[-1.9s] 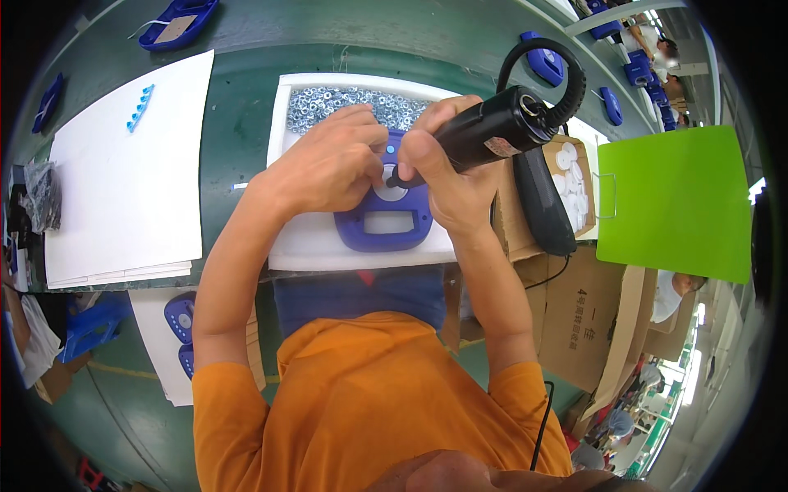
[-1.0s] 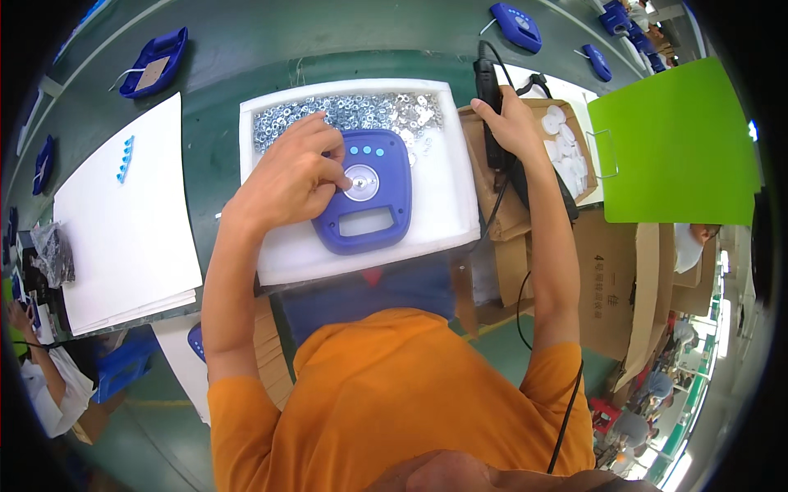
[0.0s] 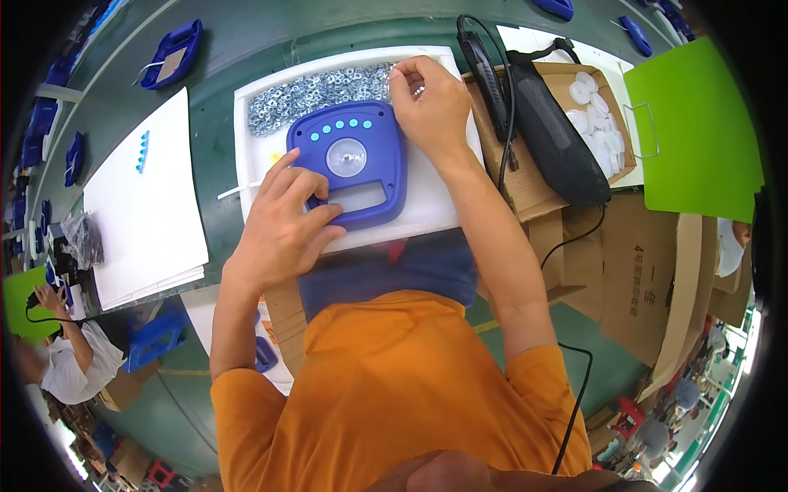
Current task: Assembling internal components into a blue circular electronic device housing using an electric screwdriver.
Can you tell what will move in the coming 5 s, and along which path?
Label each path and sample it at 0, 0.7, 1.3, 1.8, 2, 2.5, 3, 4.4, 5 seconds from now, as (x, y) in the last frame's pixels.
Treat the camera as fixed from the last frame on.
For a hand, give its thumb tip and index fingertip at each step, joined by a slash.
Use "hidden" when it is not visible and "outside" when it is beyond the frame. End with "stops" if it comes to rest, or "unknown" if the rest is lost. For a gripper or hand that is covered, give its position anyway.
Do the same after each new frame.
blue device housing: (348, 166) (331, 127) outside stops
blue device housing: (171, 55) (171, 55) (171, 55) (198, 41) (198, 45) (259, 107) (347, 147) (354, 166) (354, 166)
left hand: (337, 231)/(335, 212) (307, 188)/(293, 169) (264, 24)/outside (191, 70)/(190, 62) (184, 42)/(184, 41) (216, 66)/(229, 76) (238, 122)/(275, 145) (266, 129)/(267, 128) (224, 92)/(226, 88)
right hand: (393, 74)/(398, 75) (409, 69)/(410, 71) (389, 87)/(392, 87) (375, 95)/(377, 93) (374, 94)/(378, 93) (320, 92)/(325, 38) (403, 124)/(412, 123) (552, 75)/(555, 75) (572, 96)/(577, 92)

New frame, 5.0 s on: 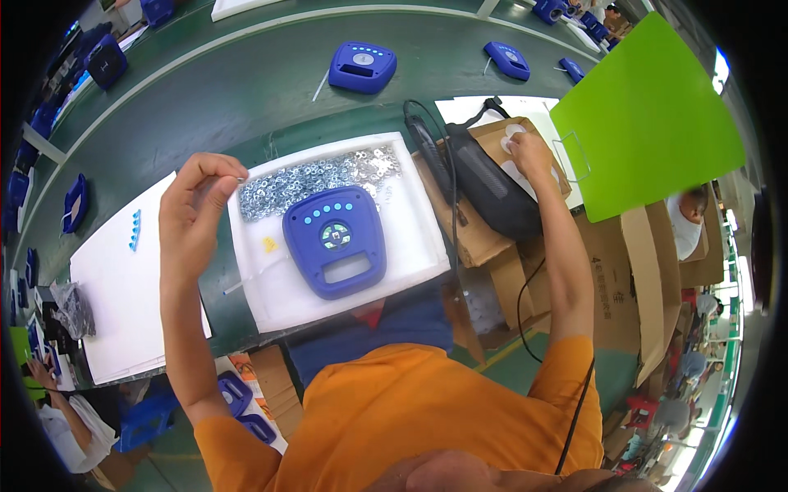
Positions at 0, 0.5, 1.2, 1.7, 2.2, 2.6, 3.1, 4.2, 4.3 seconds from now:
translucent white plastic disc: hidden (355, 219) (340, 235) stops
left hand: (233, 180)/(234, 178) (299, 194)/(302, 191) (291, 192)/(289, 189) (310, 210)/(312, 206) (327, 235)/(330, 234) (311, 212)/(312, 210) (320, 213)/(319, 211) (311, 244)/(323, 236) (313, 246)/(323, 239)
right hand: (507, 147)/(510, 142) (367, 232)/(367, 222) (406, 178)/(407, 172) (391, 172)/(391, 168) (399, 165)/(401, 163) (394, 169)/(395, 169) (352, 237)/(352, 234) (361, 255)/(357, 240) (356, 270)/(351, 248)

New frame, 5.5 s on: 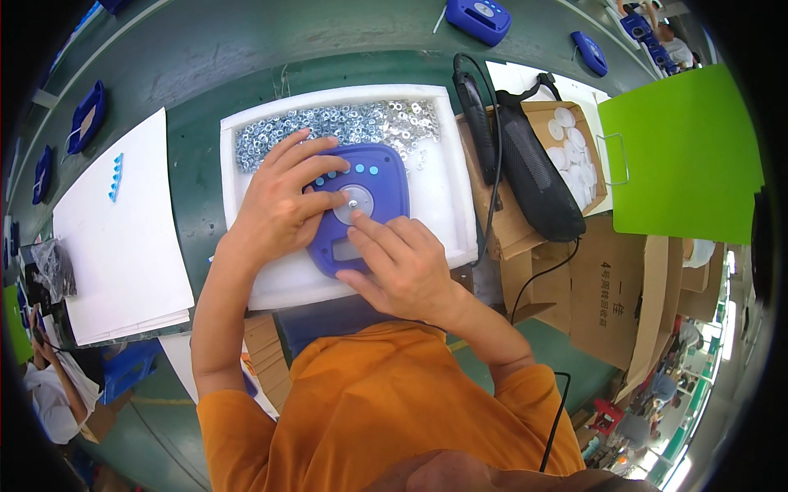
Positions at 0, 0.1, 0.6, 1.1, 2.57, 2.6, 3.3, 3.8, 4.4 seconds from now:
black electric screwdriver: (477, 124) (477, 124) (477, 124) (477, 124) (477, 124) (477, 124) (477, 124) (477, 117) (591, 159)
right hand: (345, 273)/(355, 235) (347, 272)/(355, 234) (346, 266)/(352, 232) (362, 256)/(361, 231) (355, 259)/(358, 235) (354, 259)/(358, 235) (355, 251)/(362, 231) (468, 121)/(488, 105) (595, 135)/(595, 119)

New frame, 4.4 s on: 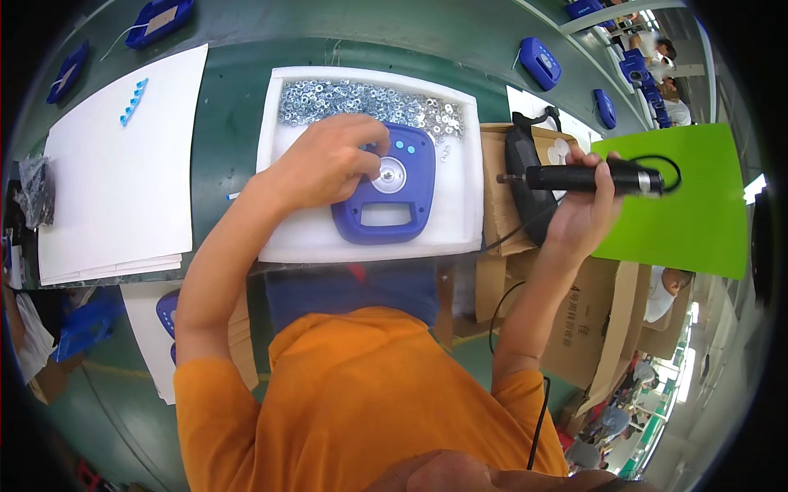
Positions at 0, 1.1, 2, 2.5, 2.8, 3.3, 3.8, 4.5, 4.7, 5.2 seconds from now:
black electric screwdriver: (589, 178) (477, 143) (474, 124) (475, 123) (563, 127) (496, 131) stops
blue device housing: (385, 182) (385, 184) (386, 185) (385, 184) (384, 183) (383, 184) (386, 180) (444, 84) (443, 10) (495, 21)
blue device housing: (160, 20) (160, 20) (160, 20) (160, 20) (160, 20) (160, 20) (160, 20) (160, 20) (160, 20) outside
translucent white plastic disc: (388, 175) (390, 176) (390, 175) (389, 175) (386, 175) (383, 176) (389, 175) (443, 69) (445, 1) (502, 15)
left hand: (356, 171)/(366, 173) (363, 170)/(370, 173) (361, 170)/(370, 173) (356, 170)/(369, 172) (351, 170)/(365, 170) (347, 168)/(361, 172) (359, 247)/(376, 229) (369, 147)/(380, 123) (409, 39)/(415, 24) (209, 30)/(208, 24)
right hand: (596, 158)/(596, 147) (401, 158)/(430, 126) (401, 129)/(429, 110) (398, 138)/(426, 109) (588, 119)/(568, 85) (492, 113)/(507, 121) (445, 142)/(446, 144) (443, 136)/(444, 143) (436, 139)/(438, 148) (458, 218)/(476, 194)

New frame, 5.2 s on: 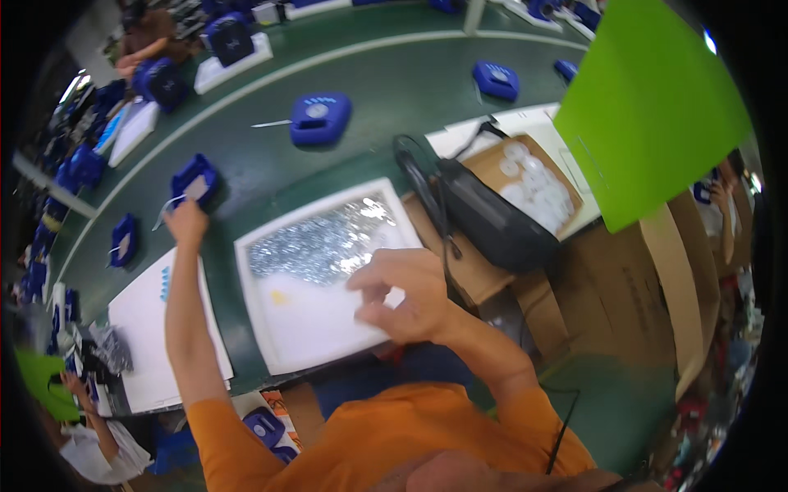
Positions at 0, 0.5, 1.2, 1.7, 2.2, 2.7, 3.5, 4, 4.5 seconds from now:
blue device housing: (193, 182) (189, 169) (264, 287) (304, 280) (331, 293) stops
translucent white plastic disc: hidden hidden hidden hidden hidden hidden hidden (464, 166) (331, 286)
left hand: (194, 213)/(191, 207) (172, 194)/(169, 188) (201, 293)/(215, 289) (215, 271)/(259, 269) (266, 298)/(266, 293) (272, 267)/(273, 267) (221, 238)/(221, 235) (293, 251)/(298, 245) (302, 262)/(305, 254)
right hand: (340, 315)/(354, 288) outside/(371, 376) (319, 291)/(317, 242) (351, 266)/(356, 245) (367, 275)/(386, 275) (399, 264)/(405, 262) (507, 169)/(514, 165) (470, 176)/(471, 170) (355, 301)/(350, 294)

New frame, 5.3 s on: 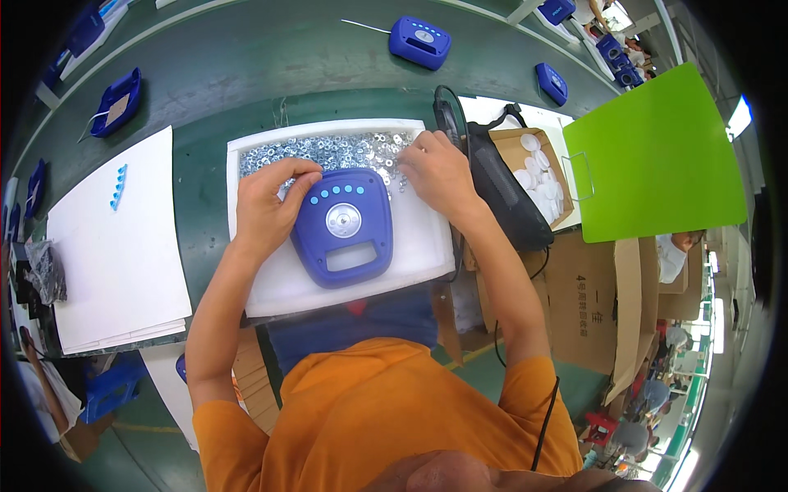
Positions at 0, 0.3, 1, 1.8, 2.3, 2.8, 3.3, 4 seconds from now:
left hand: (314, 177)/(315, 170) (314, 178)/(315, 171) (322, 186)/(327, 179) (328, 198)/(331, 190) (329, 229)/(340, 222) (310, 227)/(332, 214) (308, 233)/(326, 230) (303, 230)/(329, 222)
right hand: (404, 163)/(404, 159) (404, 161)/(406, 158) (354, 219)/(356, 214) (352, 234)/(351, 225) (388, 232)/(383, 225) (354, 266)/(356, 244) (357, 257)/(365, 238) (345, 273)/(367, 255)

